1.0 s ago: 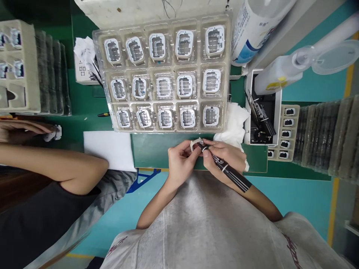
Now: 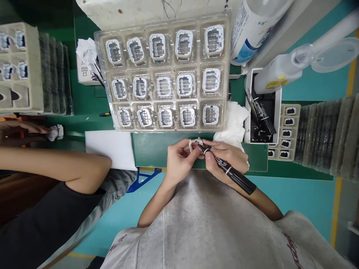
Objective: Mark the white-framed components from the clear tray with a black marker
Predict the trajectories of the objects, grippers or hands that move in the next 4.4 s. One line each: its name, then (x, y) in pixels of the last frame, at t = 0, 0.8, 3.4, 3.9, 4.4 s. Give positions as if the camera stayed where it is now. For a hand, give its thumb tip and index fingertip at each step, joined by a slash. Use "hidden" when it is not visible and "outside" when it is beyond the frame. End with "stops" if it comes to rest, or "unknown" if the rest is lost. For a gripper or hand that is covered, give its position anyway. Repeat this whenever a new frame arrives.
black marker: (229, 170) (231, 178) hidden hidden hidden
small white-framed component: (196, 145) (192, 145) (204, 138) (209, 138) (199, 142)
left hand: (207, 147)/(202, 148) (205, 150)/(200, 149) (209, 145)/(212, 136) (218, 149)/(220, 132) (208, 141)/(206, 141)
right hand: (205, 151)/(205, 155) (207, 162)/(205, 163) unknown

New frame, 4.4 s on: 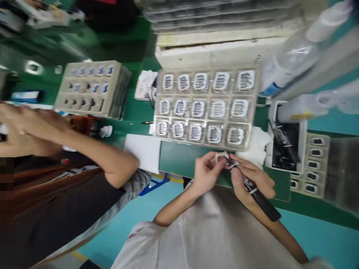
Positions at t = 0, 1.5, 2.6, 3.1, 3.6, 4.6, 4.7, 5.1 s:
left hand: (232, 159)/(228, 159) (228, 159)/(225, 163) stops

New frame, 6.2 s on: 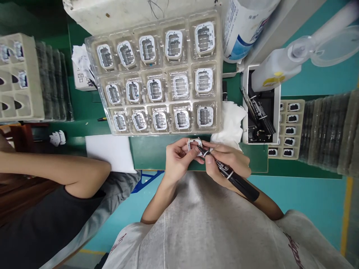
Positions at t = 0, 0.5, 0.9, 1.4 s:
black marker: (230, 175) (231, 176) (230, 175) (247, 187)
small white-framed component: (195, 146) (195, 145) (196, 144) (181, 120)
left hand: (203, 146)/(200, 146) (207, 148)/(200, 147) (205, 145)/(202, 146) (184, 125)/(180, 116)
right hand: (206, 153)/(205, 156) (206, 155)/(206, 157) (206, 154)/(206, 157) (223, 161)/(227, 167)

